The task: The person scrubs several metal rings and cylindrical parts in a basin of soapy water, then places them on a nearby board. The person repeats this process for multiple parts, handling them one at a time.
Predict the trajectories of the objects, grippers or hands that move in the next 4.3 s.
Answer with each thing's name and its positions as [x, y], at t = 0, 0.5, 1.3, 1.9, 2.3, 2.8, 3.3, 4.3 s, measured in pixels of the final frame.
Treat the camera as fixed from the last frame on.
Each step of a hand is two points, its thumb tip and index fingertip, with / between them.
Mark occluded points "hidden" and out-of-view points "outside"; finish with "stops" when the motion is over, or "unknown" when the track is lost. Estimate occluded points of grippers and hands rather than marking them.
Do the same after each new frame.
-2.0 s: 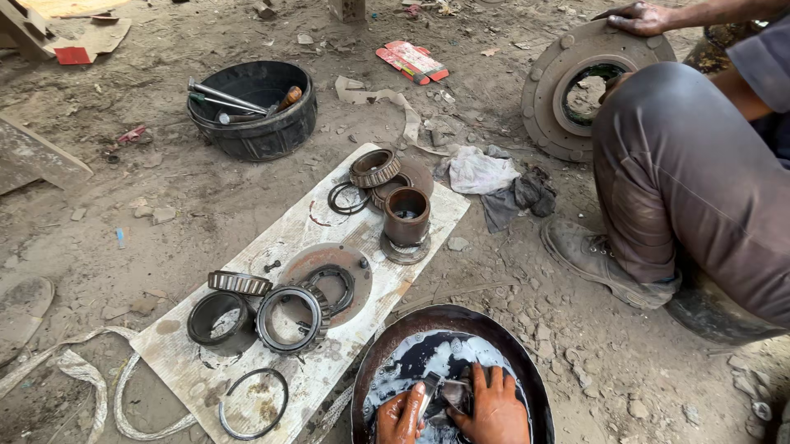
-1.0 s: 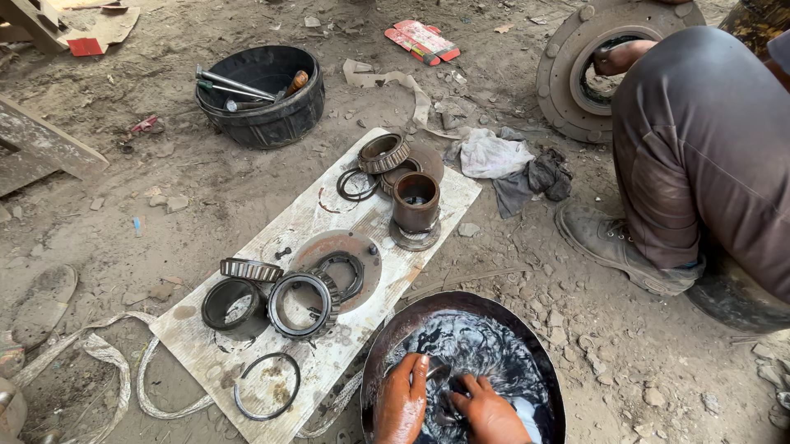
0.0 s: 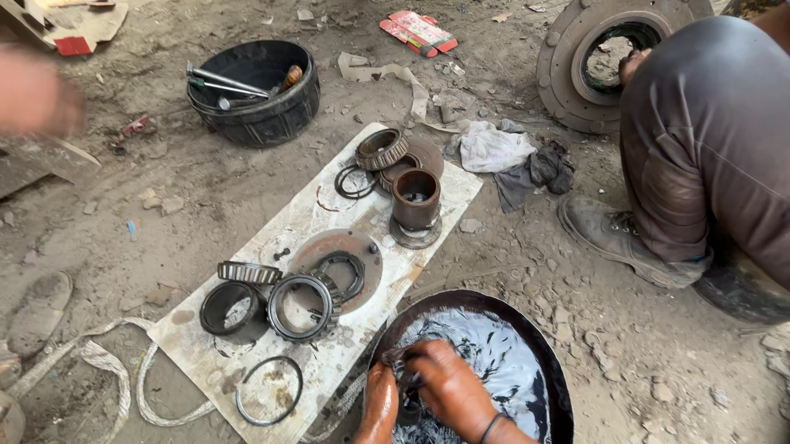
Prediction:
smooth wide steel ring: [400, 382] [418, 394] [424, 389] [437, 384] [430, 394] [414, 375] [438, 380] [458, 404]
small wet gray rag: [415, 380] [443, 390] [501, 348] [478, 414] [470, 384] [469, 375] [455, 386] [462, 442]
left hand: [393, 362]/[406, 360] [392, 363]/[403, 355] [411, 382]/[405, 364] [430, 384]/[419, 376] [425, 375]/[425, 379] [432, 387]/[438, 393] [427, 379]/[437, 392] [414, 369]/[436, 383]
right hand: [425, 391]/[411, 365] [431, 397]/[440, 392] [487, 397]/[495, 346] [474, 436]/[468, 396] [447, 403]/[447, 385] [455, 378]/[437, 346] [457, 404]/[445, 361] [457, 408]/[462, 393]

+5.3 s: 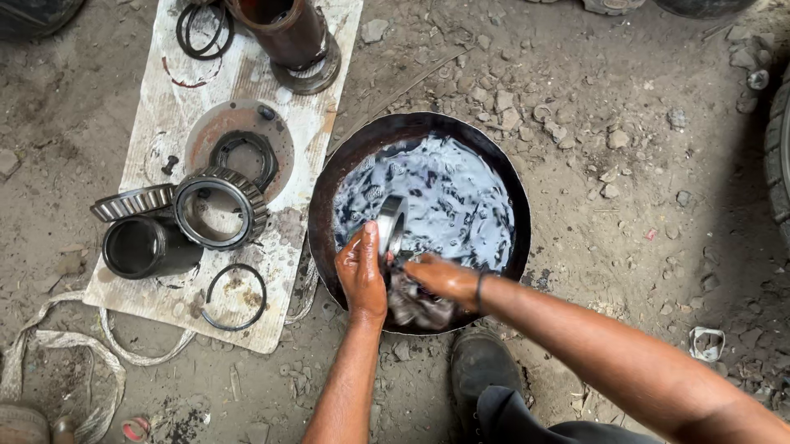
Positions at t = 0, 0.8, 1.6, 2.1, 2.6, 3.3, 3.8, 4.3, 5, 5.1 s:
smooth wide steel ring: [391, 232] [387, 244] [374, 242] [362, 259] [379, 250] [383, 245] [393, 249] [404, 248] [393, 248] [385, 239]
small wet gray rag: [417, 300] [428, 251] [371, 266] [396, 266] [415, 266] [429, 211] [417, 209] [459, 226] [394, 258] [387, 250]
left hand: [366, 230]/[388, 240] [364, 221]/[385, 243] [333, 223]/[363, 220] [322, 228]/[343, 228] [343, 232]/[358, 230] [372, 244]/[374, 217] [385, 242]/[386, 221] [388, 254]/[402, 238] [358, 235]/[371, 219] [354, 235]/[368, 223]
right hand: [401, 262]/[403, 291] [422, 239]/[410, 219] [382, 289]/[361, 259] [368, 261]/[343, 241] [410, 247]/[414, 233] [425, 190]/[425, 173] [431, 232]/[417, 215] [459, 226]/[454, 204] [402, 278]/[387, 242] [398, 267]/[382, 236]

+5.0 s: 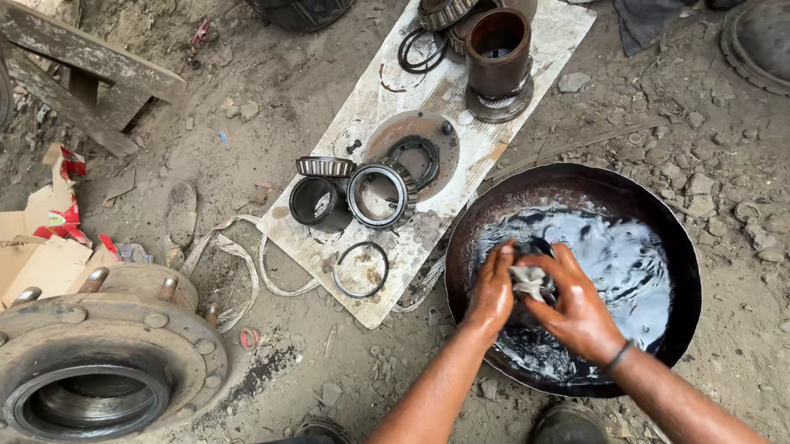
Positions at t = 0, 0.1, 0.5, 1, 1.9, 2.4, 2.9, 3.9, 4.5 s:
smooth wide steel ring: [528, 274] [523, 263] [534, 268] [527, 260] [533, 271] [535, 284] [528, 264] [522, 251] [511, 267]
small wet gray rag: [530, 281] [524, 273] hidden hidden [522, 298] [525, 306] [531, 272] [530, 276] hidden
left hand: [502, 249]/[514, 242] [497, 247]/[509, 244] [531, 267]/[517, 265] [514, 257]/[513, 255] [530, 275]/[526, 282] [514, 264]/[516, 286] [510, 251]/[519, 267] [491, 231]/[512, 256] [478, 239]/[496, 259]
right hand: [531, 303]/[528, 265] [529, 292]/[524, 258] [535, 290]/[542, 249] [559, 293]/[564, 248] [537, 320]/[528, 272] [536, 324]/[518, 254] [535, 268]/[524, 243] [517, 265]/[507, 269] [567, 279]/[564, 223]

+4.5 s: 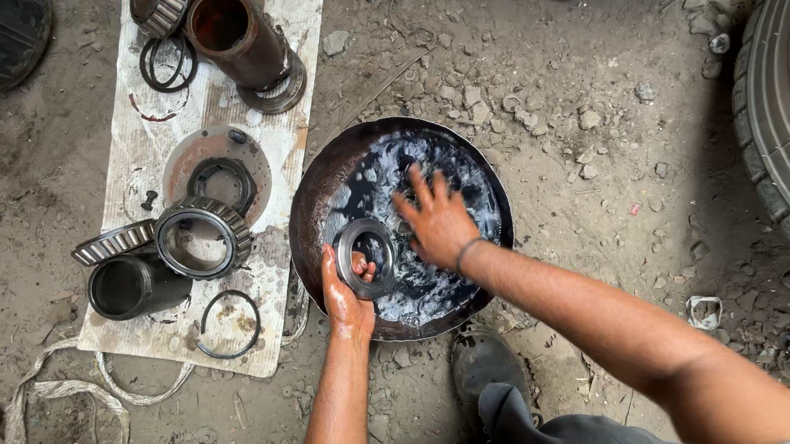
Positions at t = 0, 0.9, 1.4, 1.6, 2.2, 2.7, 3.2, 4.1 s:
smooth wide steel ring: [367, 258] [367, 251] [378, 245] [373, 240] [363, 255] [354, 263] [362, 273] [385, 264]
small wet gray rag: hidden hidden [399, 233] [400, 258] [446, 243] stops
large tapered roller bearing: [201, 239] [201, 239] [201, 239] [201, 239] [201, 239] [201, 239] [201, 239] [180, 256]
left hand: [322, 247]/[349, 257] [334, 247]/[357, 243] [345, 247]/[361, 243] [363, 248]/[362, 239] [341, 284]/[338, 260] [326, 281]/[320, 262] [320, 270]/[335, 262] [198, 286]/[194, 297]
right hand: [419, 243]/[392, 193] [375, 288]/[356, 292] [396, 232]/[397, 204] [400, 249]/[404, 250] [384, 260]/[373, 213] [370, 251]/[367, 238] [364, 232]/[368, 250] [377, 216]/[387, 234]

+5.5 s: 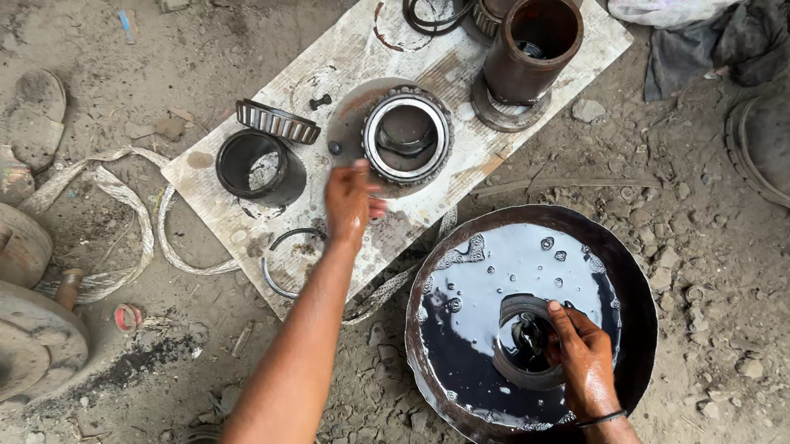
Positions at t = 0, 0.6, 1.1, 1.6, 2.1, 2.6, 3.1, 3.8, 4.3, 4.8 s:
narrow tapered roller bearing: [278, 121] [278, 121] [278, 121] [278, 121] [286, 125] [309, 65] [425, 36] [431, 48] stops
left hand: [361, 166]/[356, 175] [347, 181]/[337, 168] [368, 160]/[358, 140] [329, 131]/[323, 124] [295, 154]/[287, 129] [316, 93]/[292, 70] [429, 58]/[416, 47] [312, 101]/[323, 86] [355, 91]/[349, 80] [302, 118]/[300, 98]
right hand: [554, 306]/[543, 318] [554, 301]/[546, 312] [556, 297]/[546, 306] [556, 299]/[546, 319] [553, 304]/[544, 322] [555, 299]/[562, 309] [552, 302]/[564, 310] [560, 300]/[560, 314] [562, 299]/[560, 314] [565, 298]/[566, 313]

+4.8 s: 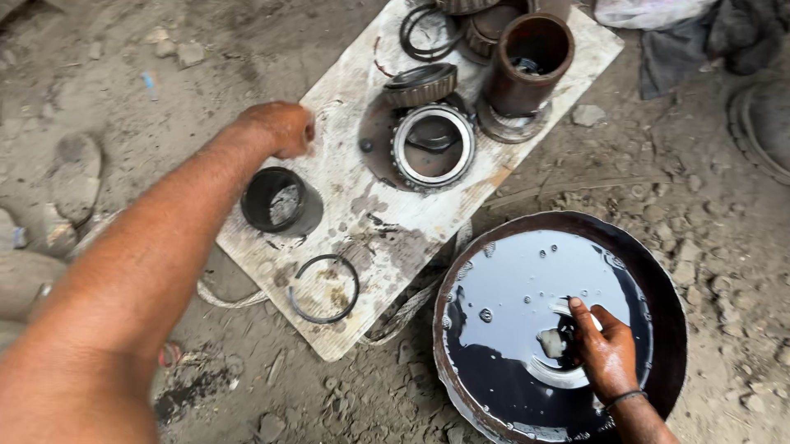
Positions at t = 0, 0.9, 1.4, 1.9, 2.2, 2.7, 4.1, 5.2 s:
dark metal cylindrical sleeve: [281, 203] [303, 135] [358, 78] [352, 85] stops
thin split metal ring: [323, 289] [323, 289] [323, 289] [323, 289] [323, 289] [320, 298] [418, 143] [418, 169]
left hand: [309, 156]/[306, 138] [272, 132]/[269, 111] [334, 89]/[329, 99] [342, 148]/[339, 146] [321, 242]/[332, 231] [332, 270]/[361, 251] [386, 138]/[383, 127] [529, 331]/[535, 349]
right hand: [573, 302]/[577, 318] [570, 301]/[574, 316] [573, 298]/[570, 316] [577, 301]/[575, 323] [579, 303]/[574, 322] [576, 309]/[579, 315] [568, 301]/[578, 303] [604, 317]/[580, 309]

